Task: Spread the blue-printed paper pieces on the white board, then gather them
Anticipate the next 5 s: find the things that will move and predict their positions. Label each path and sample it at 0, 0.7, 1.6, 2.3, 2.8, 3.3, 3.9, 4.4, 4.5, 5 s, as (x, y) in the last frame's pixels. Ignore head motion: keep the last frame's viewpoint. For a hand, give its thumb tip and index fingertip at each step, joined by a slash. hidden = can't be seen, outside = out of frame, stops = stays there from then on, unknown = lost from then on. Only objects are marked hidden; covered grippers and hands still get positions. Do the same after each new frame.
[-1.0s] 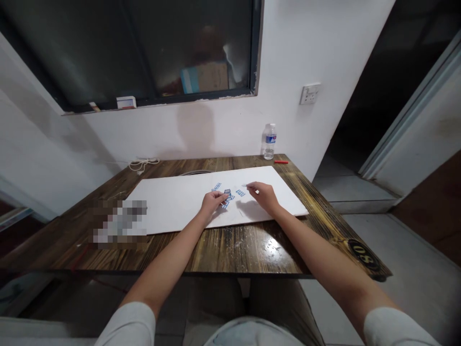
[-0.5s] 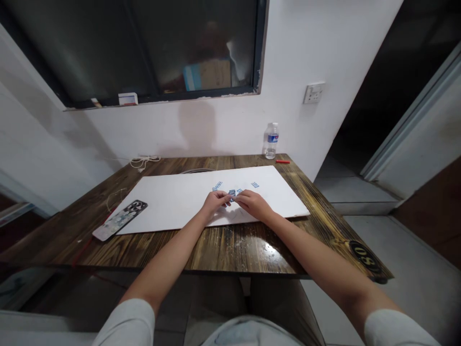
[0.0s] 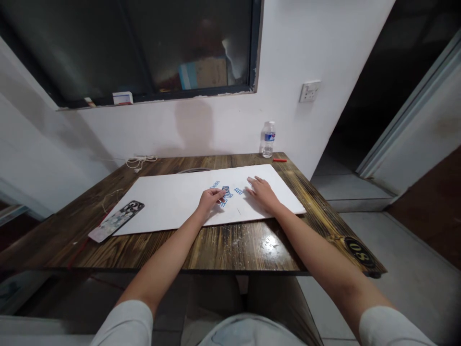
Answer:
blue-printed paper piece: (253, 186) (254, 189) (256, 190) (256, 191) (255, 191) (234, 196) hidden hidden hidden hidden
right hand: (248, 189)/(246, 180) (256, 191)/(253, 191) (256, 191)/(255, 188) (256, 192)/(257, 190) (255, 190)/(253, 188) (234, 198)/(235, 192) (236, 192)/(237, 192) (244, 199)/(240, 196) stops

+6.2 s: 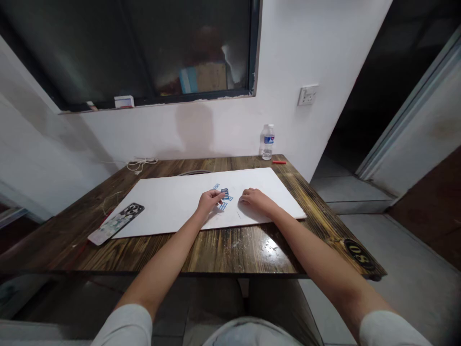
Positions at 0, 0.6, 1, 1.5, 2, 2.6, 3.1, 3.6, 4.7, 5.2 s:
stack of blue-printed paper pieces: (225, 193) (227, 195) (232, 201) (238, 195) (247, 186) (248, 186) (247, 186) (246, 187) (240, 198) (238, 196)
left hand: (227, 194)/(224, 197) (229, 196)/(225, 200) (232, 203)/(228, 206) (225, 192)/(224, 194) (230, 207)/(232, 195) (230, 206)/(233, 206) (227, 207)/(228, 210) (229, 207)/(227, 210) (227, 197)/(229, 198) (231, 201)/(234, 200)
right hand: (243, 202)/(241, 203) (233, 201)/(235, 202) (231, 200)/(238, 201) (236, 192)/(241, 196) (245, 183)/(250, 188) (246, 182)/(250, 188) (246, 182)/(250, 188) (244, 183)/(249, 188) (236, 195)/(243, 199) (238, 194)/(241, 198)

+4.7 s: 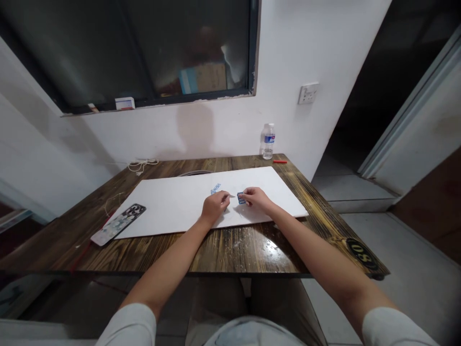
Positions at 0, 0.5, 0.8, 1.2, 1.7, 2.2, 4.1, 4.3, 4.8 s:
blue-printed paper piece: hidden hidden hidden (225, 207) (224, 205) (224, 205) (223, 207) (224, 206) (225, 197)
left hand: (228, 197)/(230, 198) (232, 201)/(235, 200) (234, 202)/(236, 201) (226, 202)/(230, 203) (226, 211)/(229, 207) (226, 212)/(229, 208) (222, 211)/(221, 213) (221, 209)/(220, 214) (221, 196)/(221, 197)

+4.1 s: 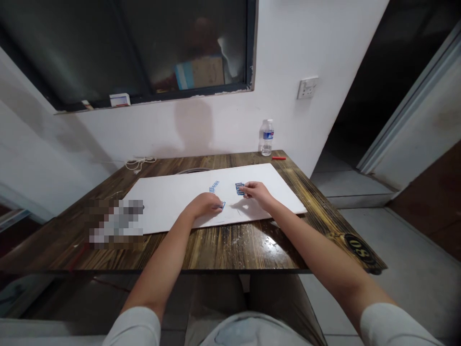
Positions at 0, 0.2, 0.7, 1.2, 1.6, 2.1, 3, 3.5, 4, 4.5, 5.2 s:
stack of blue-printed paper pieces: (240, 188) (240, 188) (235, 199) (234, 196) (234, 196) (239, 189) (239, 188) (239, 189) (239, 190) (232, 197) (235, 195)
blue-printed paper piece: (222, 205) (222, 203) (224, 195) (229, 191) hidden hidden hidden hidden hidden hidden hidden
blue-printed paper piece: hidden hidden hidden hidden hidden (213, 201) (213, 200) (214, 200) (214, 200) (219, 191) (232, 191)
left hand: (221, 209)/(219, 211) (219, 207)/(218, 212) (219, 193)/(219, 195) (230, 198)/(229, 199) (234, 204)/(233, 204) (207, 193)/(212, 193) (213, 203)/(210, 207) (211, 197)/(211, 199) (215, 201)/(214, 204) (220, 190)/(218, 194) (233, 199)/(233, 199)
right hand: (238, 188)/(244, 191) (238, 188)/(244, 191) (231, 199)/(239, 201) (231, 195)/(235, 198) (231, 196)/(236, 198) (238, 187)/(242, 190) (239, 187)/(243, 190) (238, 188)/(242, 191) (238, 188)/(242, 191) (231, 196)/(235, 199) (233, 193)/(237, 196)

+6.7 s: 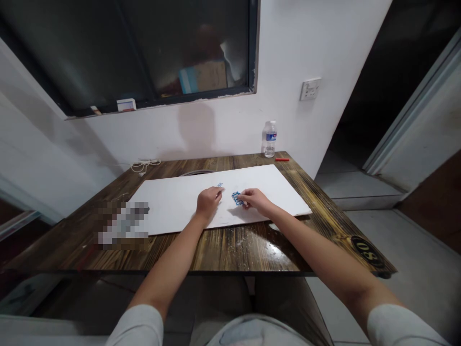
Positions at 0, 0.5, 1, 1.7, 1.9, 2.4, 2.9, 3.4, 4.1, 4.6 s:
blue-printed paper piece: (220, 190) (236, 193) hidden hidden hidden hidden hidden hidden hidden hidden
blue-printed paper piece: (220, 185) (220, 185) (220, 188) (221, 192) (219, 194) (219, 198) (219, 199) (218, 195) (235, 191) hidden
left hand: (219, 193)/(224, 190) (237, 201)/(239, 200) (229, 193)/(227, 184) (222, 195)/(222, 194) (221, 195)/(222, 196) (218, 202)/(222, 199) (218, 200)/(223, 200) (218, 196)/(220, 196) (232, 198)/(236, 194) (235, 199)/(238, 195)

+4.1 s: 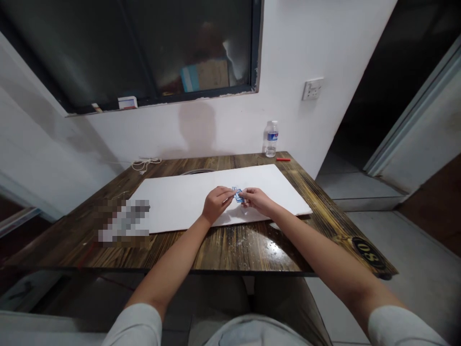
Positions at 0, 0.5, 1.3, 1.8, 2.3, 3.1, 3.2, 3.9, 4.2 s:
stack of blue-printed paper pieces: (240, 197) (238, 195) (233, 196) (223, 186) (220, 184) (221, 186) (220, 187) (229, 192) (232, 196)
small whitish paper piece: hidden hidden hidden (261, 201) (258, 199) (256, 195) (254, 195) (241, 194) (236, 195)
left hand: (232, 197)/(237, 193) (236, 198)/(239, 194) (232, 198)/(231, 199) (226, 190)/(223, 192) (223, 187)/(219, 189) (224, 189)/(221, 191) (225, 189)/(221, 191) (233, 196)/(227, 197) (236, 199)/(230, 201)
right hand: (239, 194)/(243, 197) (239, 193)/(242, 195) (238, 194)/(238, 193) (259, 177)/(258, 179) (266, 200)/(264, 197) (266, 201)/(265, 200) (266, 200)/(265, 198) (240, 194)/(243, 196) (237, 195)/(238, 196)

